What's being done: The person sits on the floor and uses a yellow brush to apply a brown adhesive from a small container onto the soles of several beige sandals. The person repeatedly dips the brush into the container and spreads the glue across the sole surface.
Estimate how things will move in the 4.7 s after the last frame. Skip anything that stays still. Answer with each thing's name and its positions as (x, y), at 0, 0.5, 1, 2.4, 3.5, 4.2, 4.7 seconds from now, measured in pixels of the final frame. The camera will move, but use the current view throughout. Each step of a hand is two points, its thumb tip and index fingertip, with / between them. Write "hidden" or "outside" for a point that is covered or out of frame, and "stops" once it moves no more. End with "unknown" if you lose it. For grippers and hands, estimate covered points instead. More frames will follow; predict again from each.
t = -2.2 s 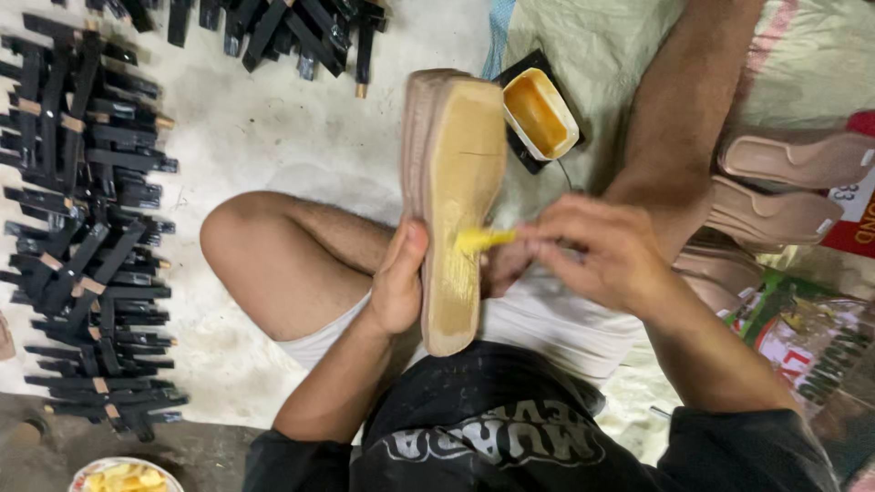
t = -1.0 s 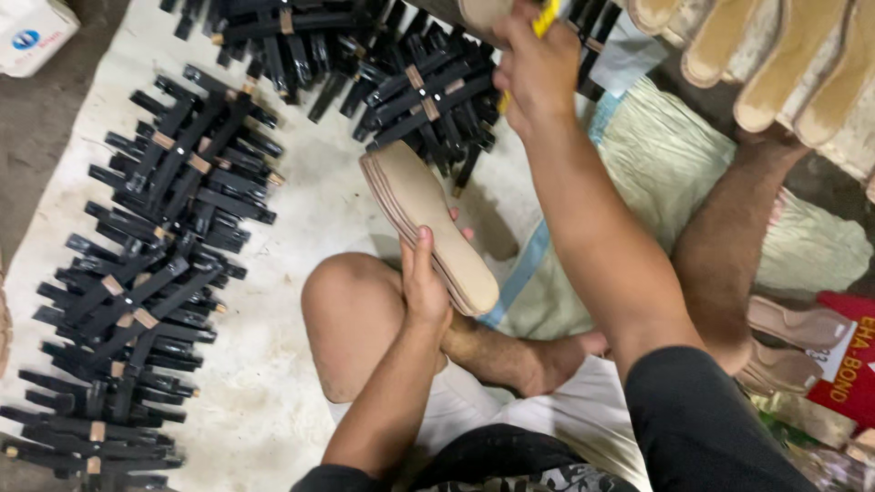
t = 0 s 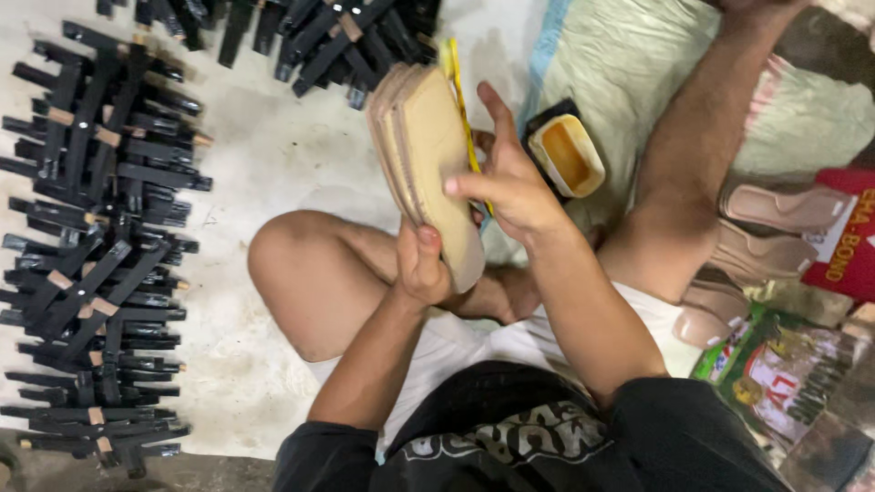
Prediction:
yellow glue brush: (463, 120) (604, 173) (611, 177) (560, 279) (588, 238) (581, 156) (651, 230)
beige sandal sole: (437, 175) (492, 262) (486, 265) (541, 260) (509, 319) (493, 285) (487, 258)
left hand: (422, 235)/(453, 193) (463, 256)/(498, 247) (454, 251)/(504, 255) (513, 269)/(541, 250) (495, 273)/(547, 311) (463, 282)/(515, 271) (471, 260)/(484, 208)
right hand: (441, 175)/(484, 75) (607, 167)/(599, 146) (623, 201)/(611, 180) (587, 287)/(577, 273) (594, 280)/(577, 251) (601, 164)/(589, 145) (659, 255)/(654, 231)

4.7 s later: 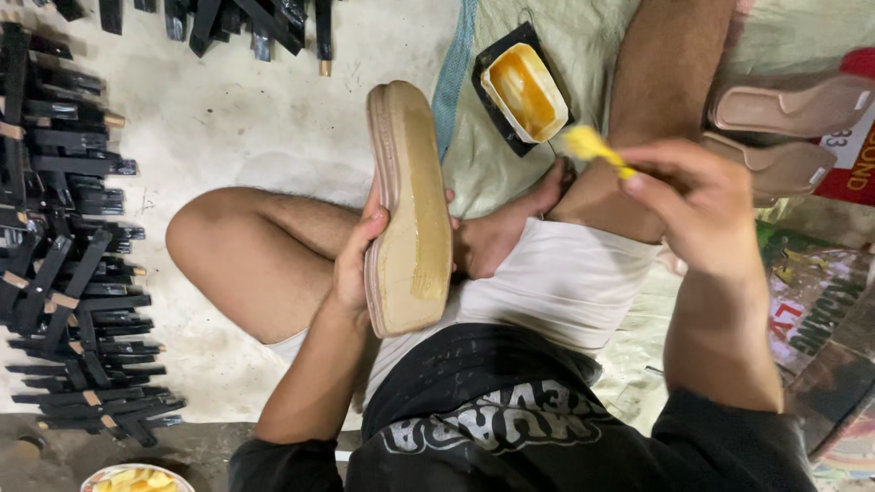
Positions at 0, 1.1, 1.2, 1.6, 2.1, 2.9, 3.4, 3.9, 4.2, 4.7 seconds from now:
yellow glue brush: (608, 156) (481, 247) (477, 255) (559, 260) (574, 145) outside outside outside (548, 81) (571, 121)
beige sandal sole: (413, 212) (431, 196) (429, 193) (427, 211) (439, 263) outside hidden hidden hidden hidden
beige sandal sole: hidden hidden hidden hidden hidden (310, 119) (315, 130) (302, 134) (367, 173) (426, 224)
left hand: (384, 217)/(411, 155) (417, 228)/(393, 153) (416, 226)/(390, 152) (391, 210)/(429, 149) (410, 256)/(467, 219) (286, 109)/(307, 51) (299, 113)/(336, 63) (260, 117)/(324, 97) (327, 153)/(384, 138) (392, 205)/(443, 190)
right hand: (618, 184)/(612, 157) (507, 251)/(491, 236) (503, 257)/(489, 244) (554, 258)/(534, 244) (548, 184)/(543, 171) outside outside (565, 23)/outside (564, 82)/(546, 65) (589, 145)/(579, 130)

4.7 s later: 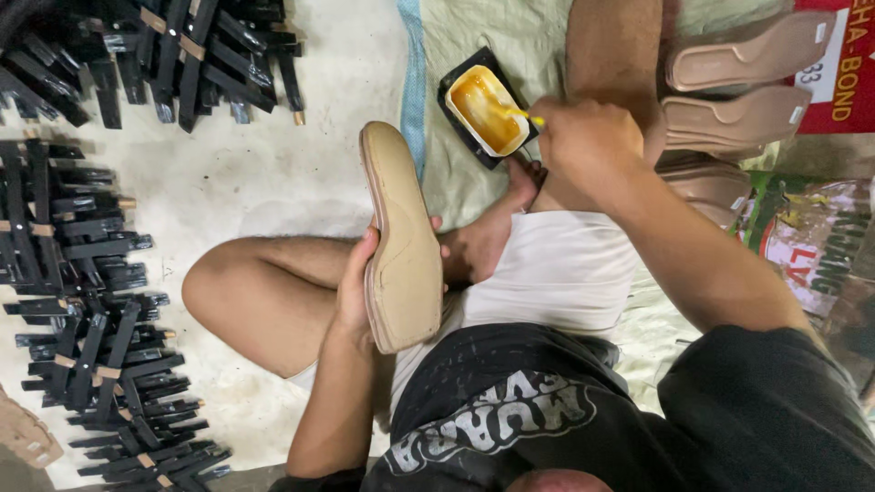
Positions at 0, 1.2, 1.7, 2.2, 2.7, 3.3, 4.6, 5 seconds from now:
yellow glue brush: (525, 115) (475, 162) (468, 232) (473, 287) (535, 159) (471, 150) (540, 254) (513, 159)
beige sandal sole: (403, 239) (433, 248) (418, 217) (398, 210) (358, 296) (426, 218) (360, 187) (321, 151)
left hand: (366, 228)/(415, 205) (406, 259)/(451, 216) (396, 236)/(412, 180) (367, 219)/(391, 169) (333, 248)/(394, 181) (380, 235)/(442, 217) (320, 223)/(384, 171) (296, 247)/(319, 146)
right hand: (546, 133)/(535, 121) (507, 175)/(496, 157) (502, 233)/(484, 220) (518, 274)/(495, 270) (490, 232)/(467, 194) (502, 166)/(496, 139) (511, 278)/(485, 252) (479, 219)/(471, 204)

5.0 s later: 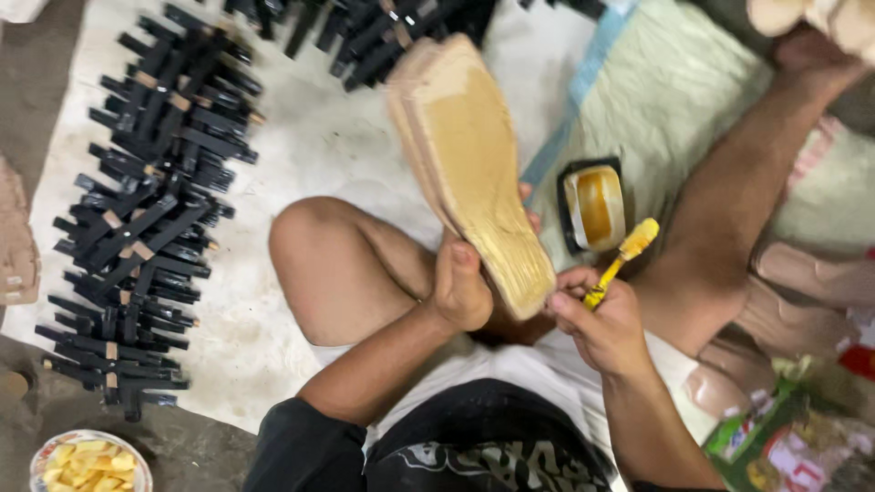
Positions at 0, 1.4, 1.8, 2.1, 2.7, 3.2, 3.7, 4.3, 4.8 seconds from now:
yellow glue brush: (615, 267) hidden (617, 157) (618, 216) (627, 245) (860, 341) (606, 238) (575, 300) (547, 354)
beige sandal sole: hidden (301, 62) (385, 112) (471, 183) (506, 260) (485, 245) (545, 297) (559, 290) (532, 262)
left hand: (456, 251)/(497, 180) (268, 64)/(307, 33) (334, 105)/(400, 93) (424, 167)/(488, 181) (469, 239)/(524, 256) (450, 228)/(503, 251) (513, 283)/(556, 307) (531, 274)/(575, 301) (495, 245)/(545, 246)

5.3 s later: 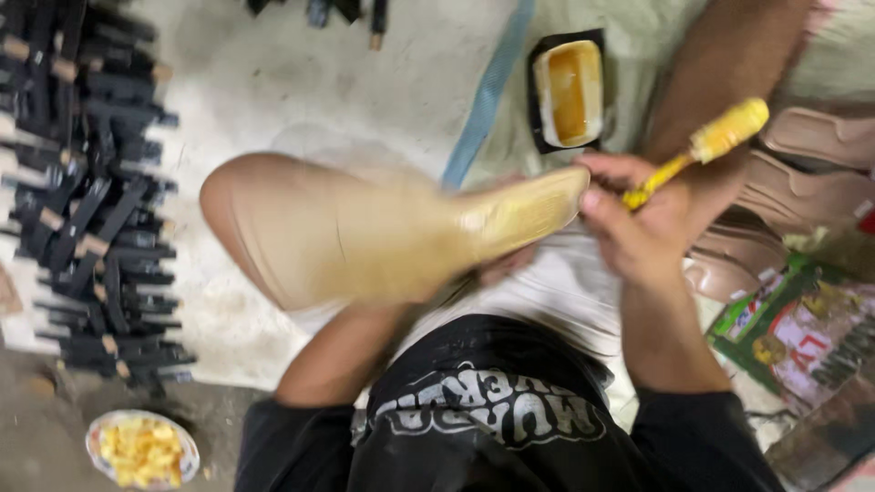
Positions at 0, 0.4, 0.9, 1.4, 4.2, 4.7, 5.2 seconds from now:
yellow glue brush: (677, 164) (590, 136) (529, 174) (503, 253) hidden hidden hidden
beige sandal sole: (410, 235) (479, 224) (487, 216) (476, 193) hidden hidden hidden
left hand: (406, 181)/(518, 157) (464, 202)/(499, 158) (467, 196)/(496, 145) (444, 172)/(454, 119) (240, 255)/(204, 242) unknown
right hand: (580, 202)/(578, 169) (599, 166)/(607, 139) (556, 195)/(552, 175) (531, 255)/(519, 241) unknown

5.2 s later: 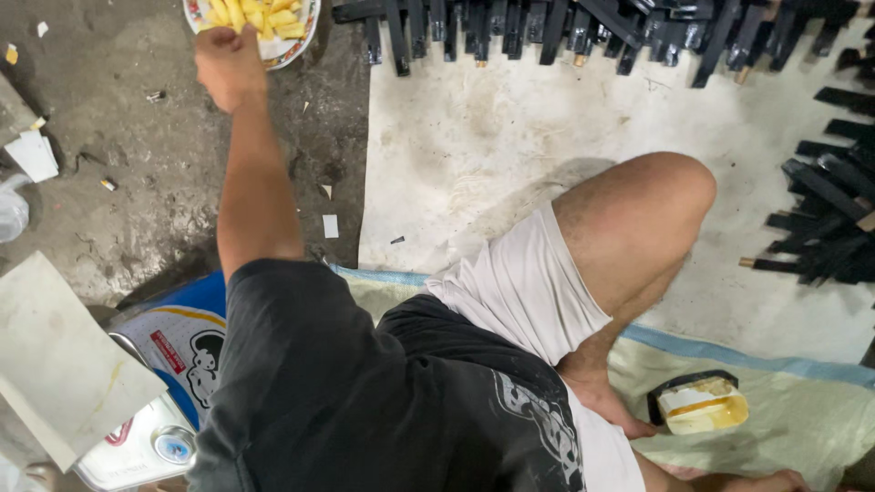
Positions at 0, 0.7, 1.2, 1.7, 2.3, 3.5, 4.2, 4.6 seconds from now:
yellow glue brush: hidden outside (748, 437) outside outside outside outside outside
stack of pinkish-beige soles: outside outside outside outside outside (526, 489) outside (596, 486)
yellow food piece: (243, 27) outside hidden hidden hidden hidden hidden hidden
left hand: outside outside (699, 427)/(674, 438) (666, 367)/(630, 350) (662, 387)/(645, 376) (585, 393)/(584, 388) outside outside
right hand: (836, 471)/(837, 470) outside (730, 447)/(759, 458) outside outside outside outside (540, 478)/outside

